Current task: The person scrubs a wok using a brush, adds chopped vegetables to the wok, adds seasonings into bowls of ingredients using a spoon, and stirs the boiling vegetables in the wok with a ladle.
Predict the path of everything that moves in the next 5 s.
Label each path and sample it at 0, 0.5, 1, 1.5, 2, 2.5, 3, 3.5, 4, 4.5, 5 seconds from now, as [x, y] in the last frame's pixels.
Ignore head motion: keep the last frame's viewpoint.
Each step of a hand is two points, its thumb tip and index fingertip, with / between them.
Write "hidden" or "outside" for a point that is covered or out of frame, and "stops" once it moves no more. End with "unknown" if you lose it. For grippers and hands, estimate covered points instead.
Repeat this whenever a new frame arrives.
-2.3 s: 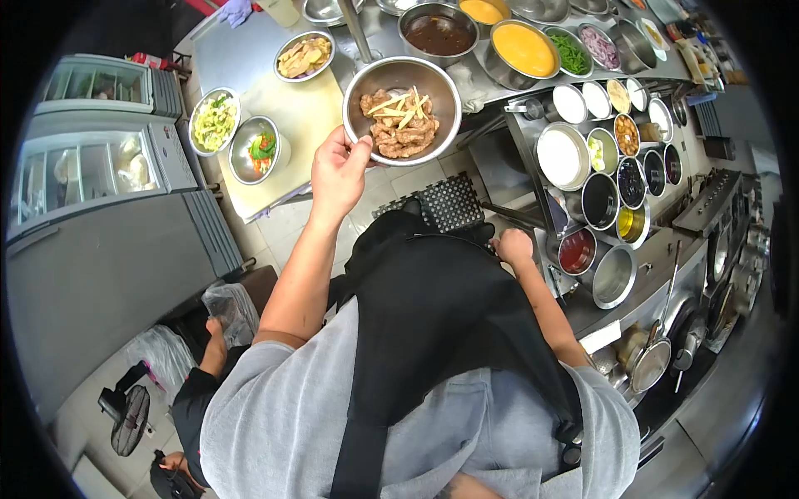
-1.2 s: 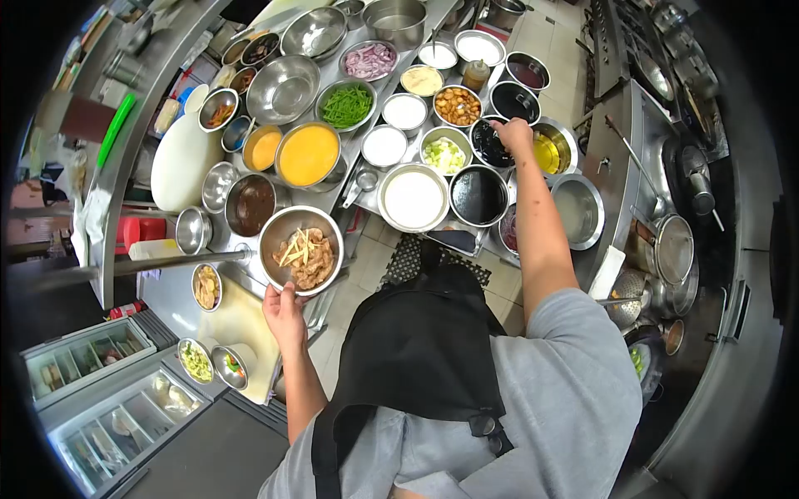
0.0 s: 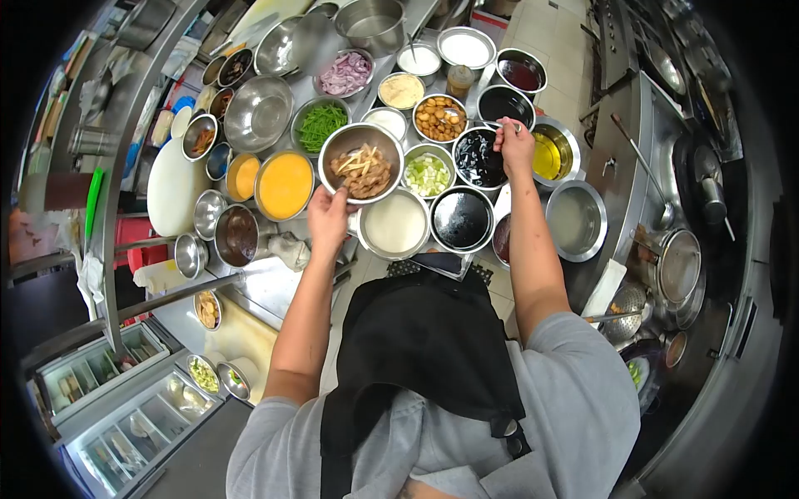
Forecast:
steel bowl of meat and ginger strips: [361, 163] [401, 133] [337, 221] [311, 253] [313, 259] [333, 226] [312, 227] [294, 226] [294, 202] [301, 186] [329, 113]
long metal seasoning spoon: [412, 50] [412, 50] [412, 50] [412, 50] [412, 50] [412, 50] [412, 50] [419, 45] [423, 54] [433, 54] [431, 54]
metal serving spoon: [484, 122] [463, 104] [470, 126] stops
pinch of chopped scallion pieces: hidden hidden hidden hidden [417, 173] [353, 192] [321, 218] [301, 213] [303, 190] [310, 177] [336, 105]
left hand: [343, 188]/[346, 184] [382, 150]/[384, 148] [322, 246]/[326, 239] [304, 282]/[306, 276] [302, 285]/[305, 278] [315, 246]/[321, 243] [291, 249]/[296, 241] [277, 252]/[281, 244] [279, 227]/[281, 225] [283, 214]/[286, 209] [314, 137]/[320, 131]
right hand: [505, 118]/[499, 121] [486, 109]/[481, 105] [492, 124]/[495, 126] [423, 175]/[416, 166] [420, 181]/[416, 174] [356, 198]/[360, 188] [402, 73]/[414, 67] [415, 43]/[419, 43] [423, 47]/[426, 49] [435, 49]/[434, 53] [441, 50]/[438, 51]

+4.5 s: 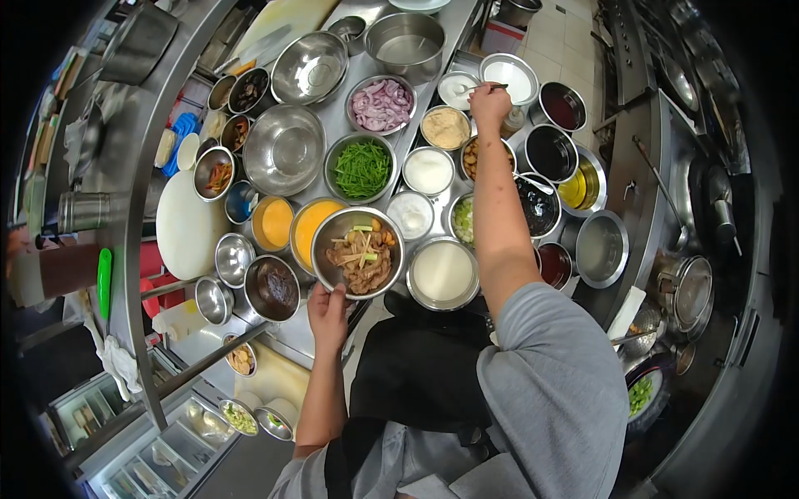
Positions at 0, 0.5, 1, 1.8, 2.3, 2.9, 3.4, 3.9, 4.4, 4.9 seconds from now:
steel bowl of meat and ginger strips: [357, 252] [383, 165] [386, 164] [384, 159] [386, 152] [407, 128] [358, 197] [364, 200] [377, 191] [401, 162]
long metal seasoning spoon: [479, 89] [483, 92] [478, 89] [475, 91] [482, 90] [463, 101] [464, 135] [471, 137] [470, 136] [443, 148]
pinch of chopped scallion pieces: [366, 241] [391, 156] [394, 155] [391, 149] [394, 144] [411, 126] [366, 190] [372, 192] [386, 184] hidden
left hand: [340, 284]/[342, 277] [367, 194]/[372, 186] [371, 191]/[375, 188] [368, 186]/[373, 181] [372, 179]/[377, 172] [392, 151]/[396, 147] [343, 229]/[347, 217] [349, 232]/[353, 220] [362, 220]/[368, 212] [386, 190]/[390, 186]
right hand: [483, 84]/[480, 88] [495, 90]/[491, 90] [482, 86]/[482, 89] [479, 87]/[475, 94] [495, 88]/[488, 90] [470, 105]/[466, 102] [469, 136]/[468, 135] [479, 134]/[473, 136] [481, 133]/[475, 135] [455, 152]/[453, 145]

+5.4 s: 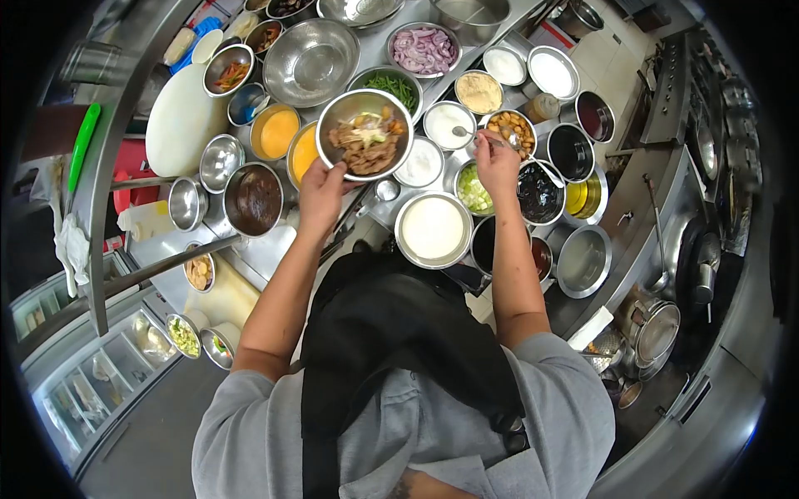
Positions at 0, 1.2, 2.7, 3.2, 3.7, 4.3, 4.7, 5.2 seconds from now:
steel bowl of meat and ginger strips: [365, 135] [412, 130] [258, 264] stops
long metal seasoning spoon: [481, 137] [479, 111] hidden hidden [538, 316] [542, 301] stops
long steel ladle with wooden grip: [602, 356] [602, 356] [602, 356] [602, 356] [602, 356] [605, 362] [591, 421] [560, 439]
left hand: [342, 162]/[349, 154] [387, 155]/[390, 153] [326, 318]/[325, 318] [367, 313]/[360, 312] [455, 340]/[448, 338] [446, 303]/[435, 293] [530, 368]/[526, 354] [516, 398]/[513, 389]
right hand: [484, 137]/[480, 136] [483, 126]/[481, 119] [388, 348]/[394, 339] [506, 362]/[488, 365] [568, 354]/[554, 345] [595, 364]/[591, 364] [563, 435]/[567, 431] [547, 448]/[542, 445]

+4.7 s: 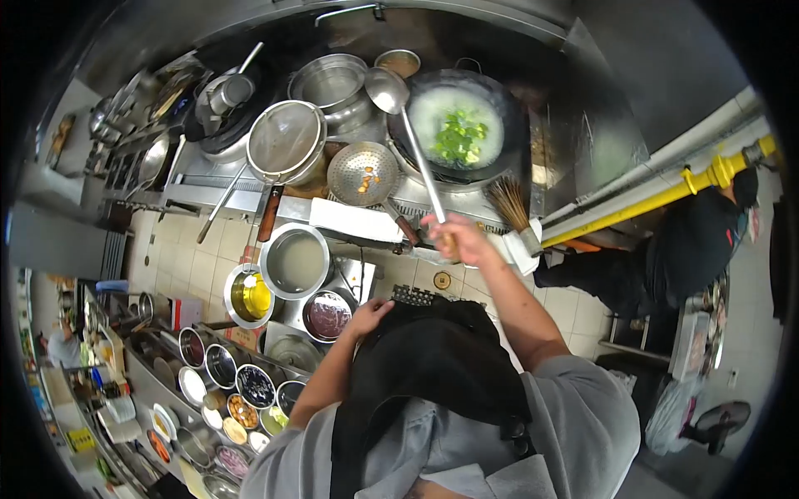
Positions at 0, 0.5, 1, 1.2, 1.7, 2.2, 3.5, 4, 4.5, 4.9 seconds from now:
long steel ladle with wooden grip: [417, 156] [484, 149] [487, 159] [478, 159] [514, 145] [504, 161] [492, 171] [485, 168] [482, 145] [478, 160]
left hand: [392, 303]/[387, 304] [428, 309]/[427, 304] [403, 316]/[397, 312] [400, 324]/[395, 324] [412, 397]/[416, 403] [396, 377]/[403, 384] [409, 392]/[413, 399] [389, 360]/[392, 369] [385, 351]/[386, 360] [389, 342]/[387, 351]
right hand: [435, 226]/[429, 222] [492, 185]/[497, 190] [487, 188]/[493, 191] [482, 193]/[488, 202] [525, 175]/[527, 180] [521, 184]/[514, 193] [523, 215]/[523, 208] [515, 216]/[515, 211] [495, 190]/[500, 193] [500, 185]/[497, 187]

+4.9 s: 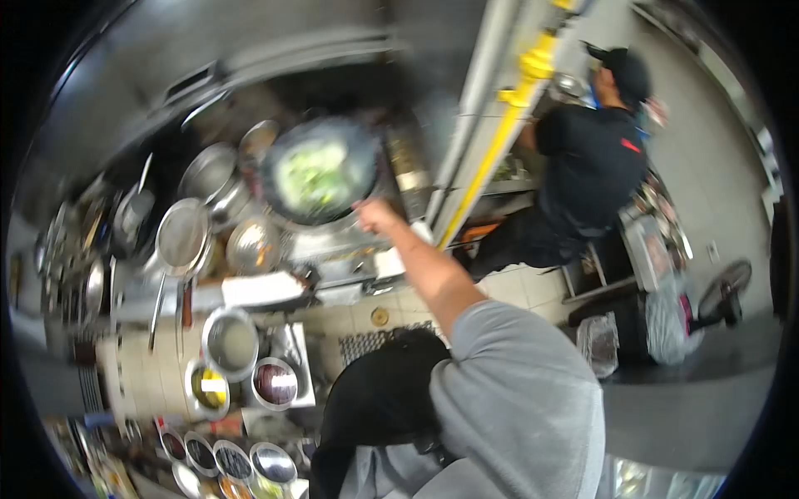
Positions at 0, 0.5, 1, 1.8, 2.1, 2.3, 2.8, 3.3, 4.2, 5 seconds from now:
long steel ladle with wooden grip: [341, 195] [348, 191] [339, 187] [330, 177] [342, 184] [360, 184] [361, 186] [350, 193] [374, 199] [354, 174]
left hand: [333, 386]/[337, 395] [329, 380]/[332, 389] [332, 401]/[336, 409] [325, 382]/[327, 391] [327, 385]/[329, 394] [331, 400]/[335, 408] [332, 396]/[335, 402] [333, 365]/[331, 365] [381, 354]/[387, 338] [372, 365]/[379, 357]
right hand: [357, 206]/[354, 210] [359, 215]/[364, 222] [354, 216]/[357, 218] [349, 194]/[345, 186] [380, 201]/[363, 192] [401, 208]/[386, 191] [390, 212]/[388, 200] [355, 205]/[354, 213] [389, 230]/[390, 233] [365, 202]/[372, 196]

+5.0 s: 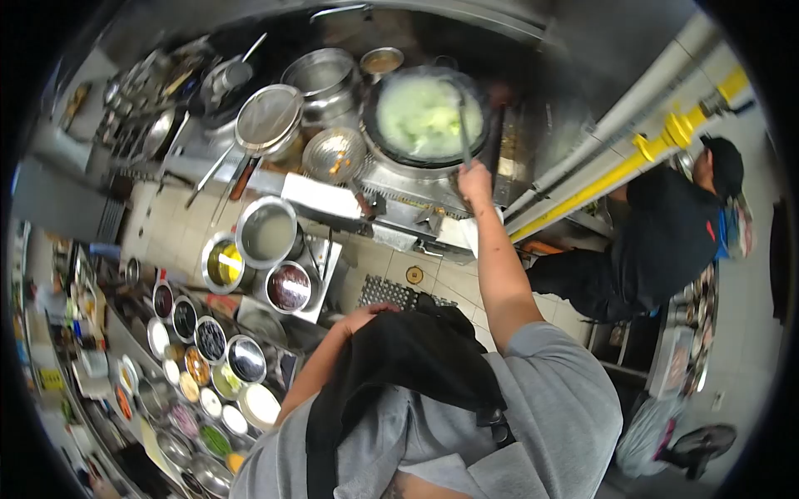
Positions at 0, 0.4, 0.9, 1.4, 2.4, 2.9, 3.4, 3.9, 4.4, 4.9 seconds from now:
long steel ladle with wooden grip: [464, 135] [438, 149] [447, 151] [441, 161] [474, 161] [444, 168] [420, 66] [367, 139] [301, 219] hidden
left hand: [390, 318]/[400, 313] [386, 315]/[395, 311] [387, 313]/[396, 309] [393, 309]/[398, 304] [419, 171]/[418, 169] [380, 295]/[374, 298] [364, 387]/[366, 394] [374, 398]/[381, 402] [376, 442]/[379, 438] [393, 488]/[392, 484]
right hand: [463, 165]/[471, 163] [443, 163]/[438, 166] [459, 175]/[458, 180] [459, 193]/[461, 195] [493, 204]/[490, 206] [459, 187]/[455, 197] [415, 86]/[416, 89] [383, 171]/[391, 165] [322, 240]/[328, 227] [343, 467]/[338, 461]

